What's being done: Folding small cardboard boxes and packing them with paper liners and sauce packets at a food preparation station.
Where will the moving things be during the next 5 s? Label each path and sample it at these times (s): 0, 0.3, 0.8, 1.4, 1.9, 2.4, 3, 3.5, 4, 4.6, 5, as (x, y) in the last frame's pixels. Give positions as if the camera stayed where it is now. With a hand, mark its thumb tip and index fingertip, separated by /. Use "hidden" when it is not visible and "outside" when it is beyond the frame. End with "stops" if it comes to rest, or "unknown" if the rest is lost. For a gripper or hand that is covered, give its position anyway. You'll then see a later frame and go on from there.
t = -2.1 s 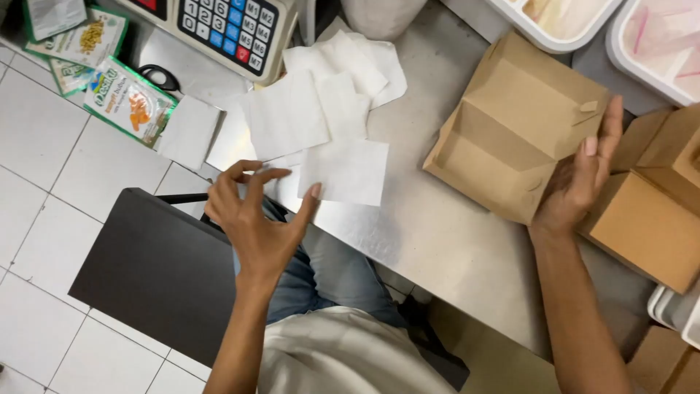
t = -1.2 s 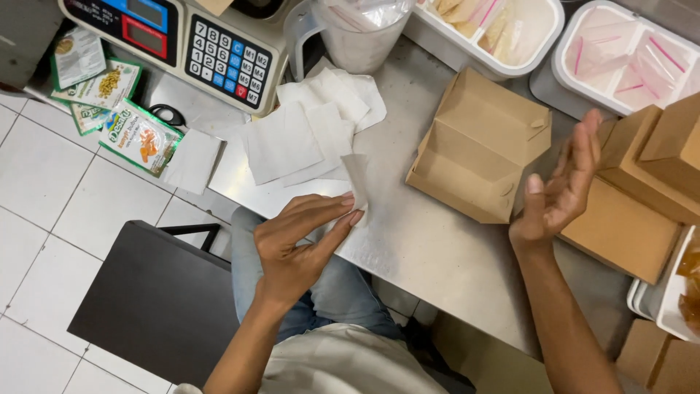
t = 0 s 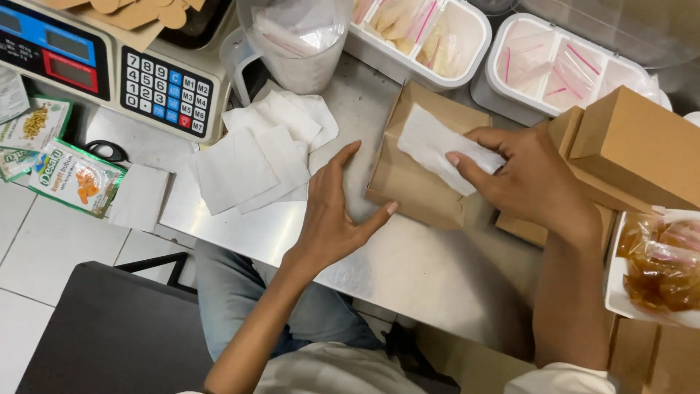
open kraft cardboard clamshell box: (429, 156) (429, 156) (429, 156) (436, 159) (434, 162) (431, 165) (428, 164) (428, 166) (431, 166) (425, 229) (428, 243)
white paper liner: (446, 150) (436, 173) (468, 156) (398, 195) (400, 197) (389, 185) (385, 183) (388, 200) (388, 205) (393, 232) (385, 236)
left hand: (394, 208)/(356, 145) (393, 209)/(374, 165) (388, 203)/(380, 167) (380, 222)/(368, 171) (381, 224)/(374, 172) (379, 230)/(374, 175) (376, 229)/(371, 172) (376, 229)/(371, 173) (376, 229)/(373, 175) (359, 213)/(384, 189) (383, 213)/(379, 182)
right hand: (454, 156)/(456, 160) (446, 176)/(445, 187) (478, 161)/(479, 165) (418, 197)/(416, 202) (427, 201)/(428, 185) (384, 216)/(384, 212) (381, 215)/(380, 211) (375, 216)/(369, 217) (399, 213)/(400, 211) (395, 196)/(400, 177) (399, 203)/(415, 196)

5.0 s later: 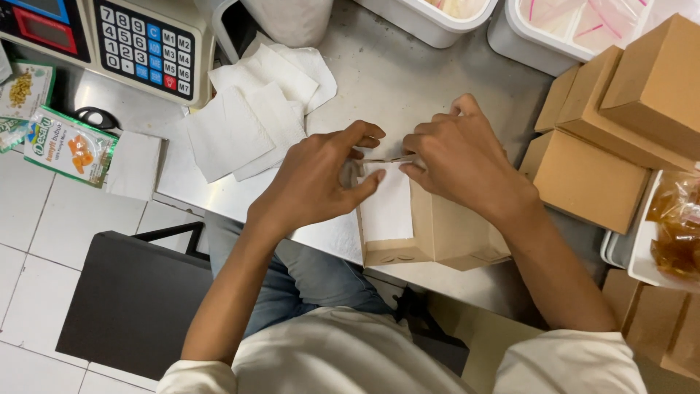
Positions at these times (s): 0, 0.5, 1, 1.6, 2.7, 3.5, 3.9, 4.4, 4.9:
open kraft cardboard clamshell box: (432, 208) (432, 212) (433, 213) (432, 213) (426, 208) (418, 176) (419, 173) stops
white paper liner: (387, 201) (384, 200) (385, 200) (387, 199) (383, 197) (376, 182) (373, 172) (371, 176) (379, 180)
left hand: (382, 176)/(379, 142) (342, 170)/(372, 165) (367, 186)/(374, 159) (343, 171)/(369, 170) (363, 166)/(376, 170) (342, 163)/(357, 153) (339, 164)/(355, 155) stops
right hand: (403, 166)/(420, 159) (412, 163)/(404, 166) (406, 174)/(398, 159) (415, 164)/(412, 174) (421, 195)/(422, 206) (421, 208)/(421, 222) (381, 221)/(379, 229) (385, 208)/(358, 174) (434, 181)/(408, 169)

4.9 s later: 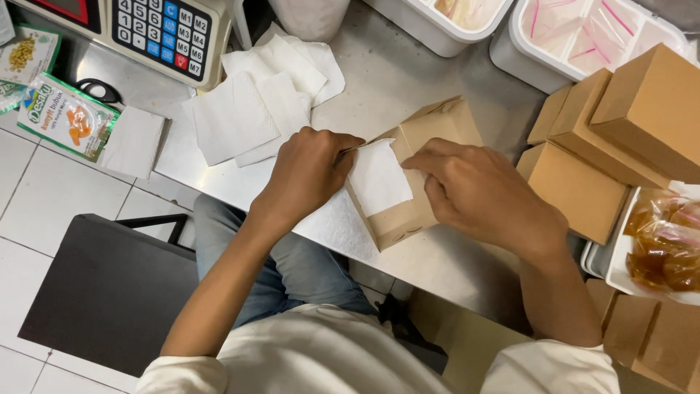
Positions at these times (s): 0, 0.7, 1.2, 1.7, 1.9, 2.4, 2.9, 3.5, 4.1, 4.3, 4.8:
open kraft cardboard clamshell box: (416, 171) (423, 168) (421, 170) (392, 158) (392, 156) (394, 152) (394, 152) (394, 152) (394, 152) (394, 152) (379, 153)
white paper liner: (380, 177) (379, 182) (380, 187) (364, 190) stops
white paper liner: (234, 118) (234, 118) (234, 118) (234, 118) (234, 118) (231, 112) (233, 110) (255, 119) (423, 166) (455, 150) (403, 181)
left hand: (342, 158)/(358, 148) (375, 140)/(383, 131) (377, 146)/(381, 138) (356, 163)/(333, 137) (361, 174)/(336, 142) (270, 116)/(232, 120) (267, 123)/(239, 107) (240, 133)/(247, 121) (363, 203)/(363, 153) (347, 223)/(344, 211) (380, 246)/(373, 237)
right hand: (438, 177)/(413, 165) (411, 217)/(394, 199) (423, 209)/(415, 208) (453, 169)/(443, 175) (429, 174)/(430, 155) (431, 175)/(430, 159) (436, 171)/(435, 146) (433, 139)/(430, 118) (450, 170)/(455, 163) (480, 152)/(485, 147) (435, 169)/(436, 168)

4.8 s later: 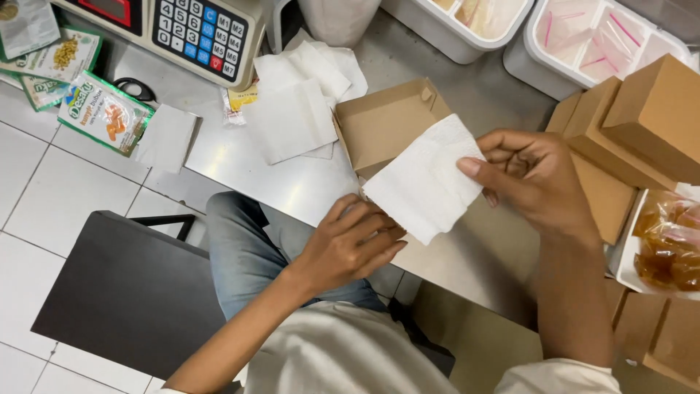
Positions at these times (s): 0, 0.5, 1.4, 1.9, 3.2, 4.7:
white paper liner: (427, 178) (411, 188) (423, 184) (434, 176) (440, 160) (445, 178)
left hand: (406, 239)/(399, 231) (386, 234)/(388, 235) (421, 254)/(407, 241) (447, 242)/(433, 212) (424, 187)/(434, 187) (439, 180)/(433, 161)
right hand: (461, 166)/(461, 166) (435, 191)/(430, 188) (453, 169)/(453, 171) (451, 177)/(452, 175) (465, 171)/(465, 169) (468, 177)/(470, 169)

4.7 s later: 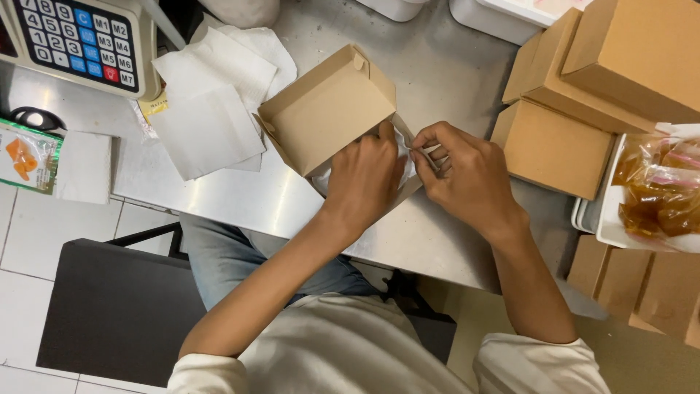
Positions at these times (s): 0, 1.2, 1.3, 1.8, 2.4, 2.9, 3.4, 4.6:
open kraft cardboard clamshell box: (341, 131) (346, 134) (345, 137) (370, 132) (392, 89) (400, 83) stops
white paper liner: (394, 162) (384, 166) (377, 172) (372, 174) (378, 134) (398, 128) stops
left hand: (392, 162)/(383, 143) (352, 202)/(349, 181) (340, 190)/(343, 168) (333, 195)/(307, 146) (330, 119)/(327, 99) (321, 92)/(316, 72) outside (411, 111)/(441, 113)
right hand: (418, 157)/(417, 149) (418, 158)/(418, 152) (417, 156)/(419, 152) (414, 168)/(427, 172) (414, 166)/(424, 153) (467, 125)/(470, 109) outside unknown

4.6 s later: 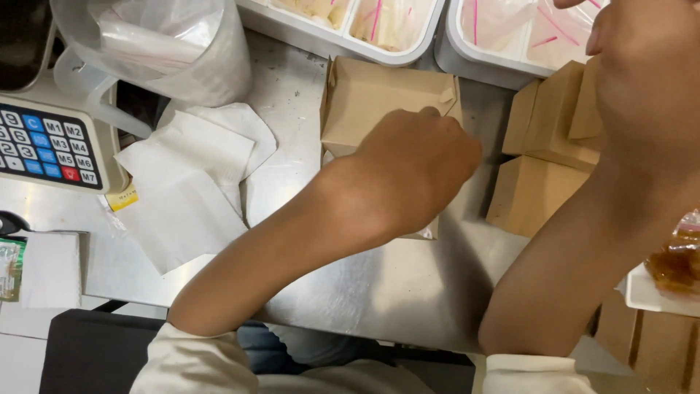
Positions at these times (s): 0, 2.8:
left hand: (403, 185)/(436, 186) (417, 166)/(429, 181)

